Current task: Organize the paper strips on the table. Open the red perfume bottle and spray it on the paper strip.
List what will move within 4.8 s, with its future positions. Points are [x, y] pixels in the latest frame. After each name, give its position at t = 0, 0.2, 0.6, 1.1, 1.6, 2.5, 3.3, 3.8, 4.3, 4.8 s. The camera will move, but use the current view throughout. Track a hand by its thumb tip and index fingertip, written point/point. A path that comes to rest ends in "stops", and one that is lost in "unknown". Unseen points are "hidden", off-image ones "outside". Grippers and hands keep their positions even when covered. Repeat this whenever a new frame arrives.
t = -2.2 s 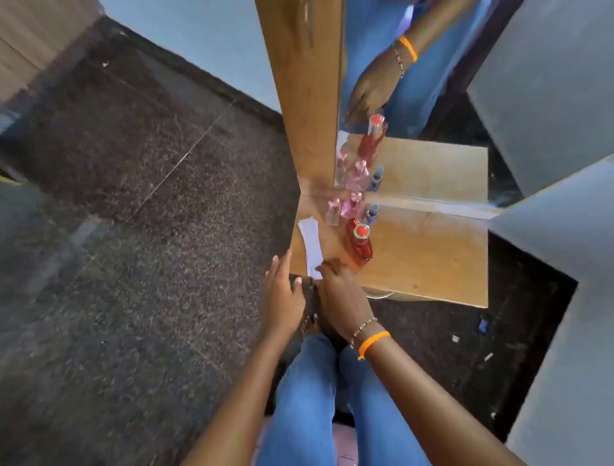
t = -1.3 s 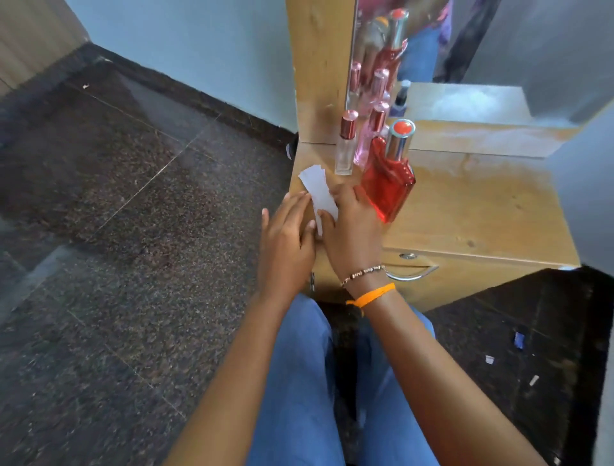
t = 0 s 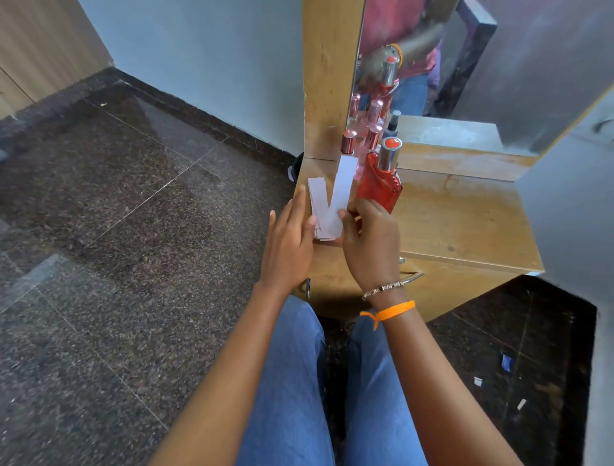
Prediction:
white paper strip: [342, 195] [361, 215] [413, 225] stops
red perfume bottle: [380, 186] [380, 186] [380, 186] [379, 185] [392, 208] [403, 239] [407, 224] [411, 236] [395, 238] [409, 234]
silver perfume cap with red top: [390, 154] [390, 154] [390, 154] [389, 155] [404, 161] [448, 180] [453, 190] [455, 195] [465, 209] [469, 215]
left hand: [311, 215]/[303, 186] [332, 209]/[326, 183] [385, 217]/[360, 176] [405, 207]/[366, 153] [425, 233]/[393, 183] [425, 240]/[429, 216] [434, 241]/[436, 203] [436, 240]/[437, 216] [407, 232]/[413, 215] [422, 216]/[410, 199]
right hand: [346, 212]/[345, 221] [366, 223]/[369, 240] [417, 227]/[420, 242] [430, 206]/[432, 216] [432, 103]/[437, 132] [450, 111]/[441, 132] [447, 126]/[468, 152] [458, 112]/[470, 147] [458, 213]/[465, 194] [456, 211]/[478, 181]

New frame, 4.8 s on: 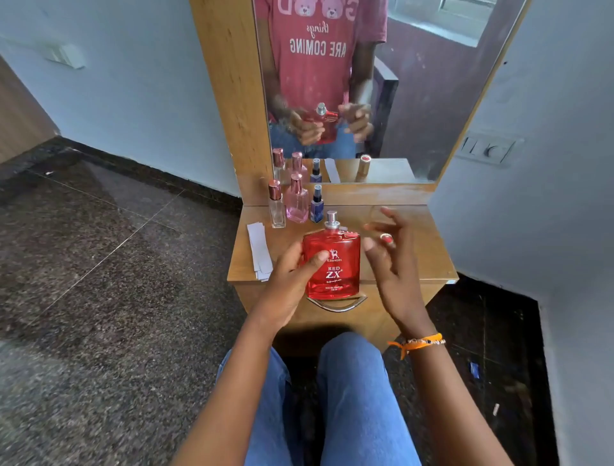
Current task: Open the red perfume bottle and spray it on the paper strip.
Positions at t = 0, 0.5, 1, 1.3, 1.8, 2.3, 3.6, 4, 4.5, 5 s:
white paper strip: [342, 252] [342, 252] [342, 252] [344, 251] [343, 252] [337, 257] [320, 252] [323, 268] [321, 268] [332, 264]
red perfume bottle: [332, 264] [366, 276] [372, 289] [369, 291] [367, 294] [371, 298] [367, 304] [367, 272] [365, 272] [382, 276]
left hand: [334, 248]/[330, 233] [329, 228]/[340, 222] [342, 236]/[341, 222] [340, 238]/[338, 221] [340, 238]/[336, 218] [336, 239]/[337, 239] [319, 234]/[320, 233] [330, 246]/[326, 232] [333, 249]/[333, 234] [339, 246]/[331, 234]
right hand: [364, 240]/[378, 212] [364, 257]/[374, 218] [373, 269]/[374, 235] [369, 268]/[370, 237] [352, 276]/[366, 237] [379, 278]/[361, 238] [375, 270]/[356, 239] [346, 271]/[337, 226] [339, 261]/[336, 218] [358, 260]/[356, 219]

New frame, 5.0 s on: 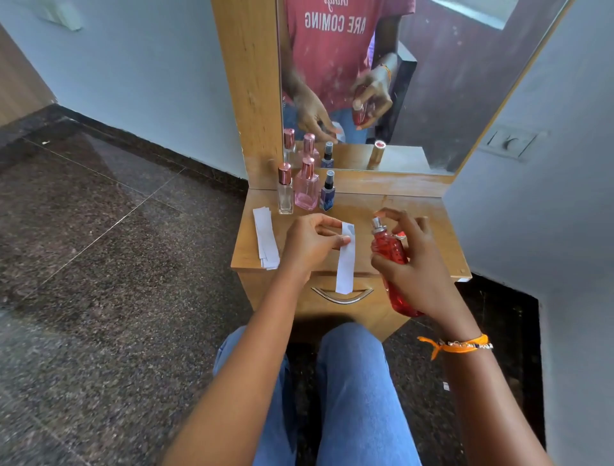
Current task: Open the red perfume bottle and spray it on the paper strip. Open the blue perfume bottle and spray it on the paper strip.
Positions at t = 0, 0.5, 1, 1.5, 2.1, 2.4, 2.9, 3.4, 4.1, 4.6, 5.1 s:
white paper strip: [346, 258] [354, 242] [352, 238] stops
red perfume bottle: [396, 272] [398, 273] [393, 267] [370, 265] [363, 260] [366, 258] [367, 258] [362, 249] [384, 196] [361, 199] [359, 198]
silver perfume cap with red top: [400, 237] [400, 237] [400, 237] [400, 237] [388, 208] [383, 208] [380, 209] [381, 196] [409, 162] [376, 164] [370, 164]
left hand: [350, 237]/[342, 224] [353, 226]/[345, 208] [365, 232]/[372, 229] [373, 271]/[358, 243] [365, 262]/[358, 232] [364, 262]/[360, 230] [366, 262]/[362, 233] [371, 244]/[362, 221] [349, 264]/[354, 246] [348, 264]/[354, 249] [313, 250]/[320, 226]
right hand: [372, 254]/[372, 211] [377, 259]/[381, 218] [378, 248]/[393, 214] [407, 220]/[399, 206] [385, 216]/[381, 187] [381, 219]/[374, 185] [376, 215]/[367, 184] [366, 207]/[376, 179] [382, 185]/[402, 183] [357, 187]/[375, 188] [349, 186]/[375, 192]

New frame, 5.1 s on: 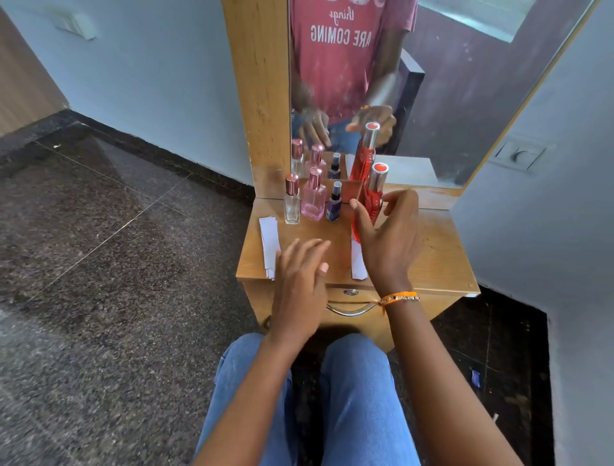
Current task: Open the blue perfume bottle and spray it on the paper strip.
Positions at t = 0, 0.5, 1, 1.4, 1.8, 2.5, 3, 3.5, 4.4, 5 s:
white paper strip: hidden [271, 245] [271, 251] [276, 244] [317, 252] [325, 257] [321, 254] [327, 274] stops
small blue perfume bottle: [333, 205] [333, 205] [333, 205] [333, 205] [333, 205] [333, 205] [333, 221] [334, 241] [338, 273] [345, 265]
small clear plastic cap: [338, 185] [338, 185] [338, 185] [338, 185] [338, 185] [338, 185] [341, 201] [345, 221] [387, 203] [389, 265]
left hand: [319, 261]/[327, 238] [276, 259]/[243, 222] [277, 260]/[245, 222] [278, 258]/[248, 224] [292, 253]/[284, 227] [320, 269]/[326, 256] [311, 260]/[324, 254] [339, 251]/[344, 229] [346, 250]/[360, 275] [354, 253]/[358, 243]
right hand: [357, 198]/[383, 204] [277, 240]/[273, 216] [278, 244]/[270, 232] [278, 238]/[285, 223] [323, 241]/[329, 230] [336, 214]/[337, 187] [340, 202]/[336, 178] [330, 235]/[344, 226] [381, 197]/[381, 201] [388, 265]/[385, 249]

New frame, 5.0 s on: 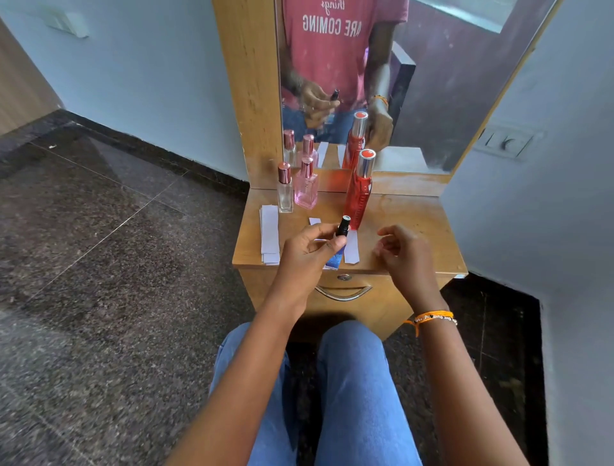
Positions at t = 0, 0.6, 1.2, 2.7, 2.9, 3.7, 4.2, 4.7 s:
white paper strip: [317, 229] [317, 229] [320, 236] [360, 261] [362, 258] [361, 266] stops
small blue perfume bottle: [337, 249] [348, 254] [350, 251] [381, 245] [380, 243] [379, 246] [399, 240] [398, 240]
left hand: [344, 236]/[348, 225] [336, 230]/[340, 221] [318, 232]/[312, 214] [357, 241]/[351, 226] [359, 239]/[352, 224] [362, 246]/[356, 229] [360, 247]/[354, 231] [363, 248]/[355, 235]
right hand: [379, 250]/[376, 234] [344, 259]/[352, 225] [352, 251]/[356, 212] [374, 249]/[364, 216] [371, 247]/[362, 214] [366, 250]/[362, 222] [388, 243]/[388, 210] [378, 245]/[394, 210]

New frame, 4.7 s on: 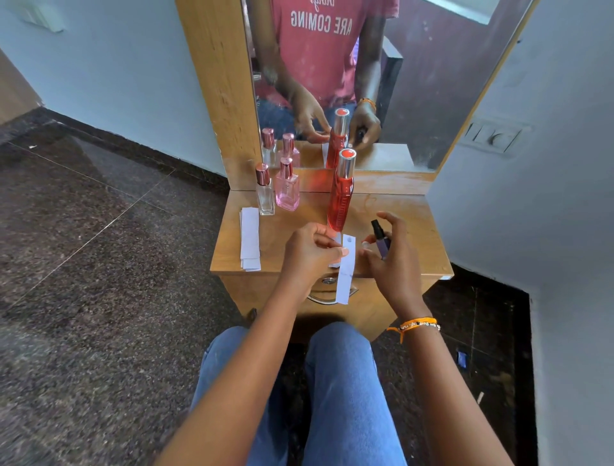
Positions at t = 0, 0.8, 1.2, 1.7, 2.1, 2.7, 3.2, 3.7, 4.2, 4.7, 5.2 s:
white paper strip: [345, 269] [358, 263] [359, 245] stops
small blue perfume bottle: [382, 242] [399, 244] [401, 244] [393, 252] [383, 261] [352, 276] [367, 275] [382, 211] [362, 206] stops
small clear plastic cap: [366, 245] [366, 245] [366, 245] [363, 255] [360, 266] [345, 250] [361, 254] [390, 190] [368, 189] stops
left hand: [346, 252]/[337, 238] [357, 259]/[357, 249] [359, 246]/[358, 229] [372, 251]/[373, 239] [365, 267]/[364, 256] [350, 241]/[350, 247] [329, 230]/[345, 236] [338, 254]/[347, 251] [326, 245]/[333, 242] [276, 246]/[280, 237] [254, 252]/[226, 219]
right hand: [362, 247]/[378, 211] [377, 245]/[401, 217] [376, 245]/[402, 217] [364, 252]/[389, 219] [346, 270]/[380, 226] [331, 273]/[349, 233] [351, 267]/[358, 244] [372, 220]/[378, 207] [358, 214]/[357, 201] [325, 229]/[322, 226] [254, 234]/[254, 212]

